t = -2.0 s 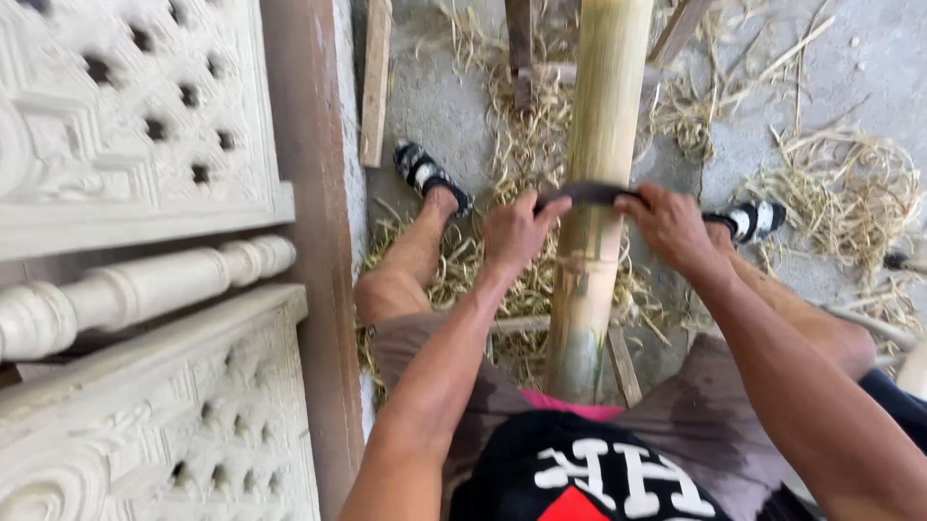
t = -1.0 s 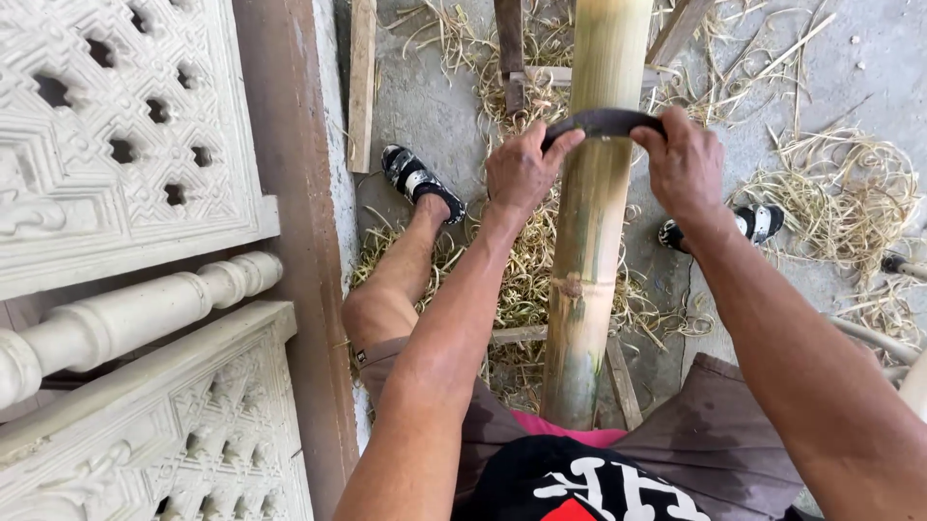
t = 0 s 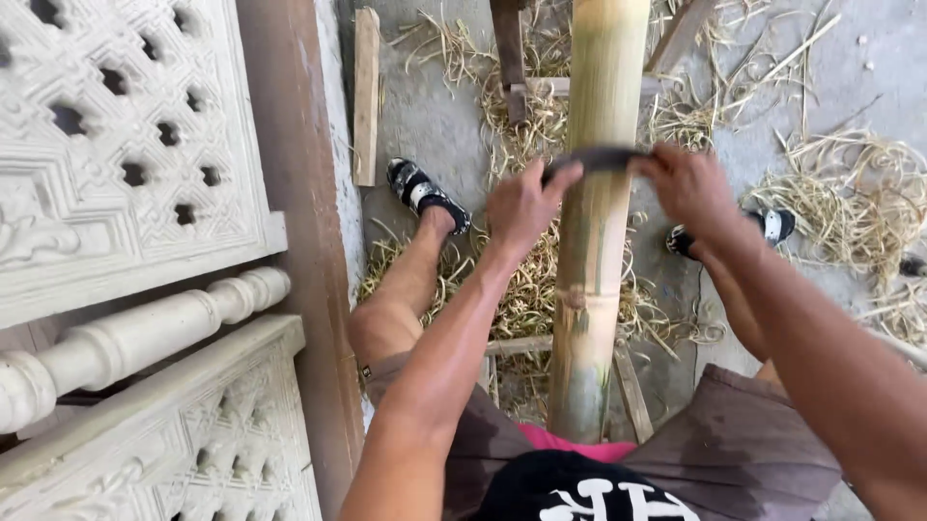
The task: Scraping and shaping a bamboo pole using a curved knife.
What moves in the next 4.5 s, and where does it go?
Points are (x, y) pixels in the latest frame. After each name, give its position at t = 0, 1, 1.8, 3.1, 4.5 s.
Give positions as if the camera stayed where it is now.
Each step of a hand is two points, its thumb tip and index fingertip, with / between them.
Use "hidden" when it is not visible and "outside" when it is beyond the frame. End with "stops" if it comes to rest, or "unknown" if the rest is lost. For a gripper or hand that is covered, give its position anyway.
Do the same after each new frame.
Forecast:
curved knife: (595, 158) (608, 288) (616, 93) (623, 80) (608, 289)
left hand: (574, 168)/(548, 189) (587, 291)/(557, 303) (600, 108)/(564, 117) (606, 99)/(570, 111) (588, 292)/(553, 300)
right hand: (629, 169)/(645, 171) (650, 290)/(673, 299) (654, 100)/(670, 109) (655, 99)/(667, 99) (647, 289)/(674, 299)

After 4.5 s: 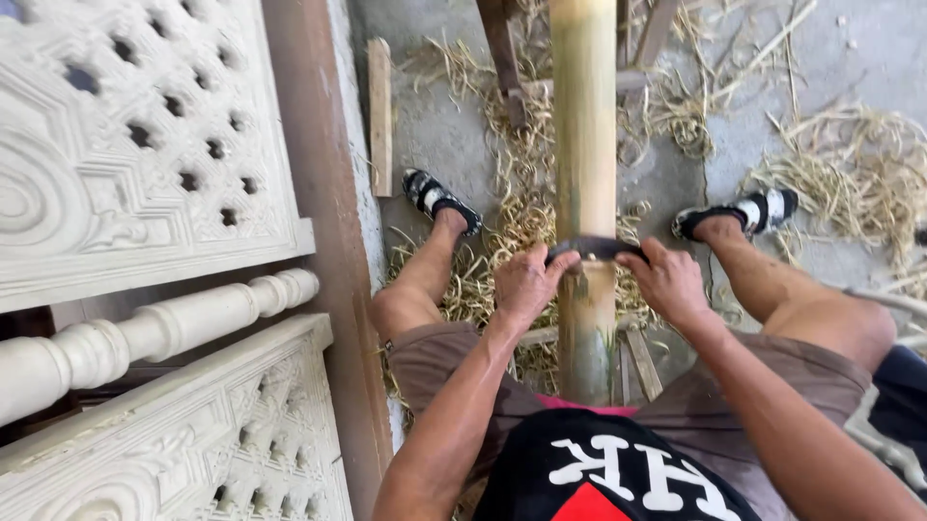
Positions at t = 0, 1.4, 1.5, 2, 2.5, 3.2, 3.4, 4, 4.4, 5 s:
curved knife: (588, 246) (570, 251) (572, 235) (570, 259) (574, 263) (582, 270) (590, 332) (597, 176) (597, 238) (593, 251)
left hand: (570, 248)/(543, 263) (553, 265)/(539, 282) (555, 253)/(533, 269) (553, 268)/(536, 284) (566, 287)/(541, 304) (568, 284)/(541, 300) (575, 328)/(544, 341) (583, 190)/(555, 204) (584, 251)/(553, 261) (585, 263)/(557, 278)
right hand: (622, 241)/(648, 249) (601, 260)/(620, 266) (603, 245)/(622, 251) (606, 250)/(628, 261) (607, 280)/(622, 289) (614, 277)/(641, 284) (630, 337)/(650, 344) (622, 187)/(643, 194) (626, 240)/(650, 245) (624, 262)/(644, 273)

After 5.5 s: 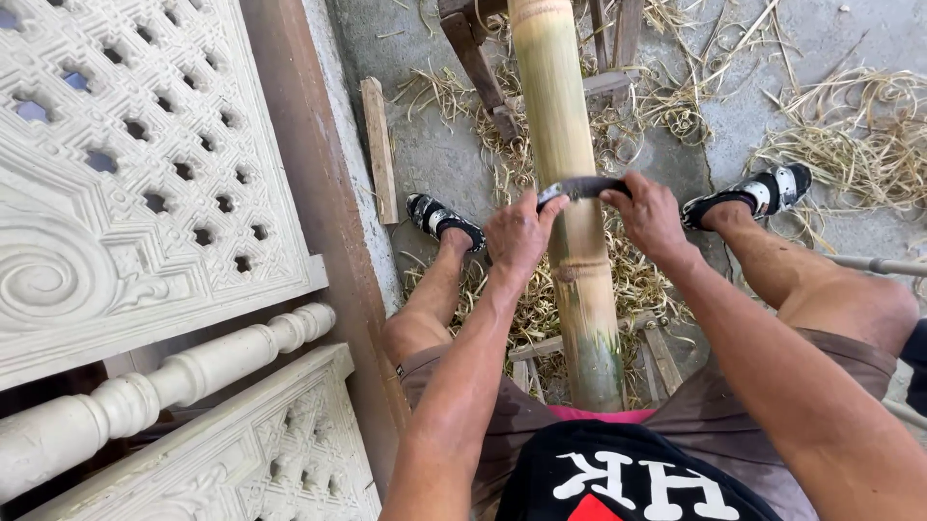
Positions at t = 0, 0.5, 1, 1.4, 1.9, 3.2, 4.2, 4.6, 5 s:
curved knife: (578, 187) (593, 277) (585, 278) (590, 347) (568, 293) (560, 296) (586, 379) (441, 279) (468, 312)
left hand: (565, 202)/(538, 214) (583, 291)/(555, 299) (570, 295)/(544, 306) (575, 356)/(548, 356) (555, 310)/(532, 316) (548, 308)/(532, 313) (567, 383)/(538, 386) (451, 321)/(458, 327) (480, 339)/(488, 352)
right hand: (602, 193)/(625, 193) (624, 285)/(642, 289) (612, 287)/(637, 289) (627, 344)/(650, 348) (602, 305)/(630, 308) (592, 301)/(619, 301) (619, 386)/(631, 393) (573, 395)/(578, 362) (593, 357)/(606, 354)

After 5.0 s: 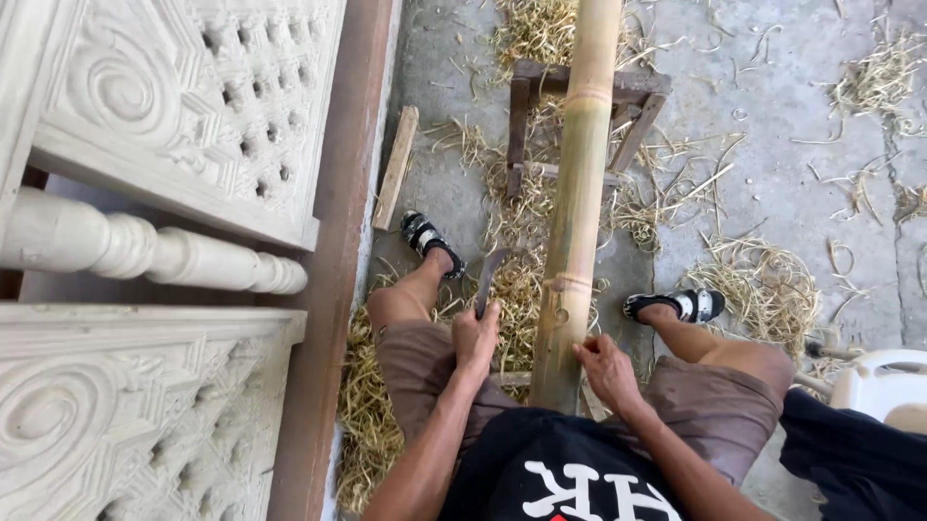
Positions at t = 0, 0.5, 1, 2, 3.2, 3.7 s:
curved knife: (487, 275) (495, 293) (523, 285) (512, 210) (591, 136) (592, 207)
left hand: (491, 301)/(492, 316) (534, 298)/(515, 319) (532, 295)/(548, 319) (501, 254)/(496, 257) (578, 136)/(559, 149) (578, 211)/(552, 225)
right hand: (576, 347)/(586, 351) (547, 302)/(588, 298) (550, 307)/(595, 307) (554, 296)/(598, 286) (612, 153)/(622, 158) (613, 215)/(635, 227)

